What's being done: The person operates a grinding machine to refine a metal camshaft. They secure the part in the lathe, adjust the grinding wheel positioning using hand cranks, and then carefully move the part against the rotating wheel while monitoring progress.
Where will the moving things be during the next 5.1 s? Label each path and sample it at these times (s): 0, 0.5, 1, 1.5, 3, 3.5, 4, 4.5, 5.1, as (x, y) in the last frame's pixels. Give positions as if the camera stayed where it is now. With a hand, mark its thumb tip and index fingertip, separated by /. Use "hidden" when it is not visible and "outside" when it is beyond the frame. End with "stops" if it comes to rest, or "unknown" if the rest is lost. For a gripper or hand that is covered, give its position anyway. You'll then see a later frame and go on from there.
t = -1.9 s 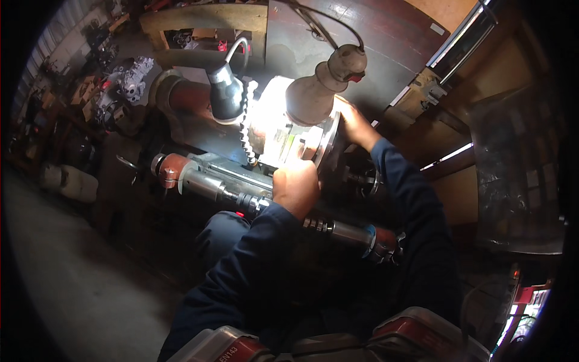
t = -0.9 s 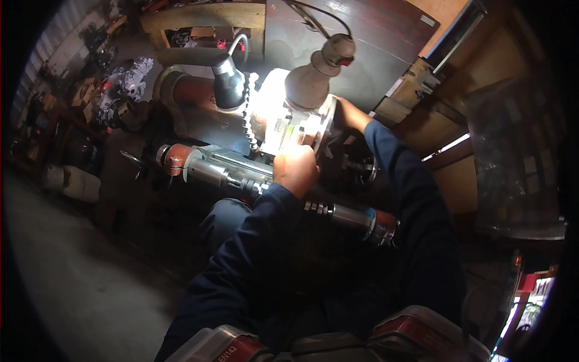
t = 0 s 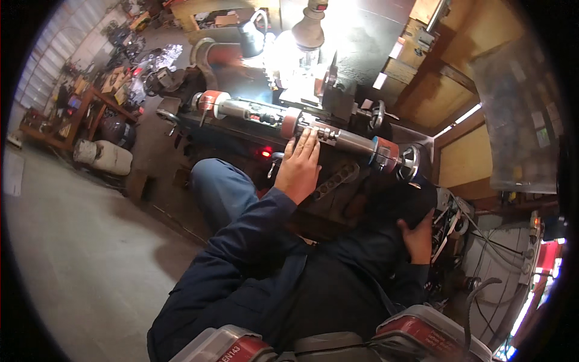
metal camshaft: (300, 125) (303, 132) (306, 136) (307, 131) (306, 134) (304, 136) (313, 116) stops
chrome spoked spindle handwheel: (412, 164) (411, 162) (410, 160) (400, 146) stops
left hand: (318, 162)/(314, 139) (257, 84)/(247, 78) (269, 67)/(261, 60) (213, 92)/(213, 86) (210, 92)/(212, 87) (211, 93)/(213, 89) (229, 73)/(229, 73) (232, 70)/(230, 61) (228, 71)/(229, 64)
right hand: (411, 216)/(433, 205) (413, 158)/(416, 162) (415, 160)/(417, 162) (325, 221)/(329, 218) (327, 193)/(333, 195) (322, 186)/(330, 183) (311, 203)/(312, 190) (413, 115)/(410, 109) (385, 126)/(386, 114)

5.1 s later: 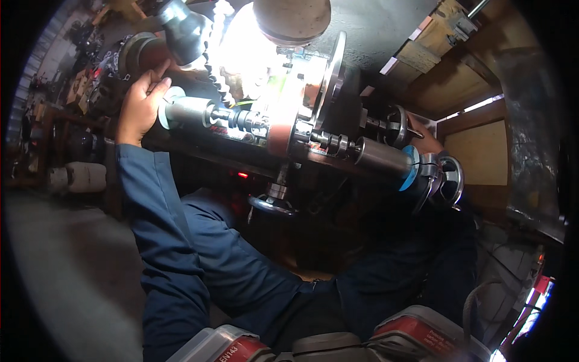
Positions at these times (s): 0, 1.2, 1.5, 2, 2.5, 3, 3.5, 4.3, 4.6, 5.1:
metal camshaft: (299, 133) (299, 133) (299, 131) (291, 139) (298, 143) (300, 142) (313, 137) (336, 133) stops
chrome spoked spindle handwheel: (451, 182) (451, 182) (451, 182) (451, 182) (449, 178) (453, 177) (460, 177) (463, 174) stops
segmented coolant hose: (212, 59) (212, 59) (212, 59) (200, 72) (223, 68) (227, 69) hidden hidden hidden hidden
left hand: (167, 79)/(170, 65) (165, 78)/(166, 72) (168, 77)/(166, 79) (234, 79)/(224, 76) (249, 79)/(241, 73) (249, 79)/(243, 69) (179, 58)/(168, 55) (181, 74)/(175, 69) (180, 69)/(176, 62) (181, 68)/(177, 60)
right hand: (400, 133)/(401, 115) (408, 136)/(403, 137) (399, 122)/(394, 115) (486, 153)/(478, 147) (468, 163)/(472, 160) (468, 167)/(472, 163) (482, 154)/(476, 136) (489, 151)/(478, 144) (486, 155)/(476, 148) (482, 155)/(472, 150)

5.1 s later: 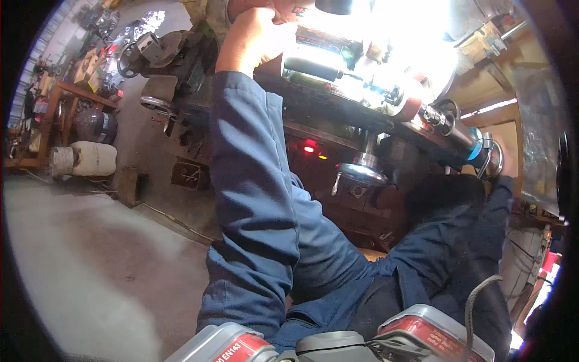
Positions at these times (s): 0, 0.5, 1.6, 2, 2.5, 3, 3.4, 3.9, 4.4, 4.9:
metal camshaft: (422, 110) (425, 110) (415, 106) (417, 109) (415, 108) (417, 105) (420, 107) (439, 101) (431, 102) (424, 100)
chrome handwheel with crank handle: (361, 174) (361, 174) (361, 174) (361, 174) (361, 174) (361, 174) (361, 174) (361, 174) (336, 181) (341, 185)
segmented coolant hose: hidden hidden (373, 46) (376, 50) (374, 47) (377, 44) (388, 32) stops
left hand: (289, 22)/(275, 16) (285, 21)/(274, 18) (386, 52)/(370, 32) (383, 54)/(374, 35) (382, 45)/(373, 31) (383, 46)/(371, 31) (357, 24)/(348, 24) (288, 103)/(282, 97) (362, 203)/(365, 210) (352, 196)/(354, 193)
right hand: (505, 146)/(497, 142) (502, 140)/(494, 138) (493, 130)/(489, 126) (493, 131)/(489, 126) (492, 130)/(488, 126) (492, 131)/(488, 127) (504, 139)/(505, 133) (499, 161)/(507, 152) (498, 156)/(500, 144) (499, 154)/(497, 142)

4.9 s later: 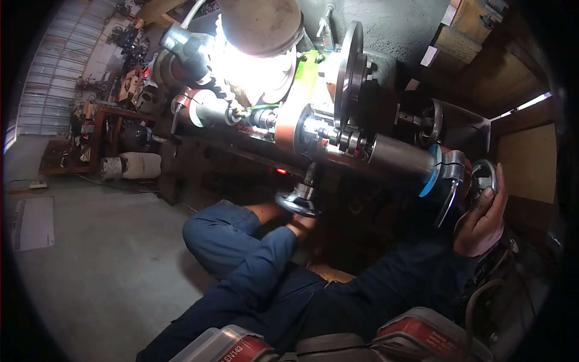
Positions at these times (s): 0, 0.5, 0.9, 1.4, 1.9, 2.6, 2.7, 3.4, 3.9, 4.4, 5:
metal camshaft: (313, 128) (315, 129) (315, 130) (314, 131) (318, 122) (438, 88) (444, 89) (393, 105) (336, 113) (323, 118) (319, 125)
chrome spoked spindle handwheel: (483, 185) (484, 185) (487, 184) (487, 186) (483, 183) (517, 175) (518, 174) (500, 177) (489, 176) (488, 182) (488, 182)
bent sheet-metal splash guard: hidden hidden hidden hidden hidden hidden hidden (179, 183) (247, 171) (264, 164) (255, 165)
left hand: (318, 215)/(322, 213) (319, 230)/(321, 229) (318, 220)/(321, 219) (296, 209)/(299, 207) (326, 232)/(324, 232) (213, 203)/(207, 195) (221, 187)/(219, 177) (163, 200)/(158, 198) (232, 157)/(237, 145) (245, 161)/(243, 151) (288, 216)/(289, 192)
right hand: (497, 189)/(501, 166) (497, 191)/(503, 168) (497, 192)/(503, 170) (497, 195)/(502, 172) (497, 183)/(502, 159) (525, 163)/(530, 147) (529, 161)/(531, 145) (511, 165)/(516, 147) (499, 172)/(505, 151) (496, 183)/(506, 161) (497, 193)/(507, 168)

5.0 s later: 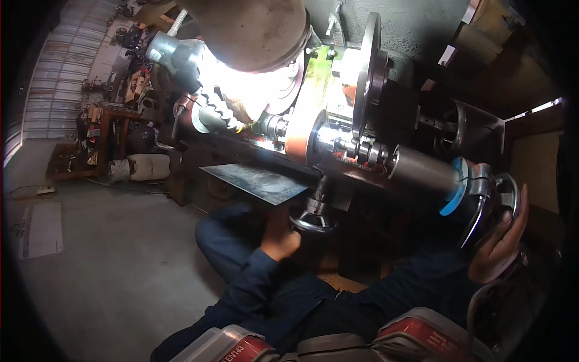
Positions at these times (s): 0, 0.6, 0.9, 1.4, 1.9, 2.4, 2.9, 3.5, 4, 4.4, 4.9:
metal camshaft: (326, 137) (322, 150) (323, 146) (317, 138) (317, 140) (319, 138) (322, 137) (323, 136) (325, 132) (331, 131) (334, 132)
chrome spoked spindle handwheel: (505, 199) (506, 198) (507, 199) (506, 188) (507, 188) (504, 189) (505, 201) (509, 184) (504, 190) (505, 199) (504, 188)
left hand: (295, 230)/(295, 205) (283, 234)/(281, 208) (281, 231)/(276, 203) (300, 212)/(292, 182) (318, 240)/(326, 189) (321, 236)/(327, 190) (322, 234)/(327, 189) (320, 230)/(322, 186) (321, 232)/(316, 183) stops
right hand: (513, 212)/(524, 185) (514, 212)/(521, 190) (515, 209)/(521, 188) (518, 188)/(518, 169) (513, 176)/(513, 164) (503, 157)/(505, 165) (497, 148)/(500, 174) (511, 165)/(510, 163) (515, 193)/(518, 173) (496, 226)/(510, 207) (517, 177)/(520, 160)

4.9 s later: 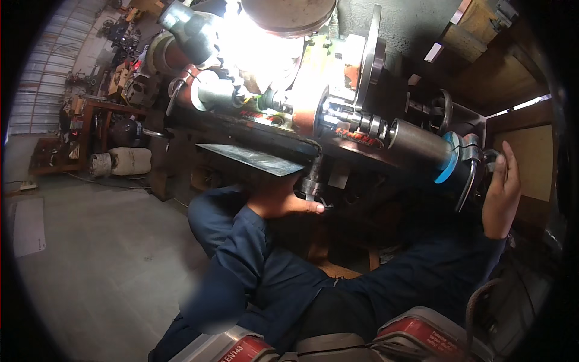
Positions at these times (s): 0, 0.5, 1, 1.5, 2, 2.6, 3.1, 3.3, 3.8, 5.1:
metal camshaft: (330, 115) (322, 121) (322, 119) (333, 110) (340, 102) (334, 116) (321, 119) (318, 119) (320, 119) (328, 113)
chrome spoked spindle handwheel: (492, 168) (493, 180) (493, 184) (495, 178) (494, 162) (495, 175) (494, 173) (495, 172) (495, 174) (493, 177)
left hand: (320, 211)/(313, 165) (317, 214)/(314, 169) (315, 213)/(315, 163) (322, 209)/(314, 161) (193, 115)/(195, 102) (195, 66)/(195, 64) (187, 69)/(186, 70) stops
right hand: (503, 158)/(505, 144) (498, 198)/(510, 180) (487, 210)/(508, 200) (512, 179)/(516, 163) (498, 142)/(498, 139) (505, 172)/(508, 158) (506, 177)/(509, 161) (507, 168)/(506, 153) (502, 148)/(500, 147) (499, 198)/(511, 176)

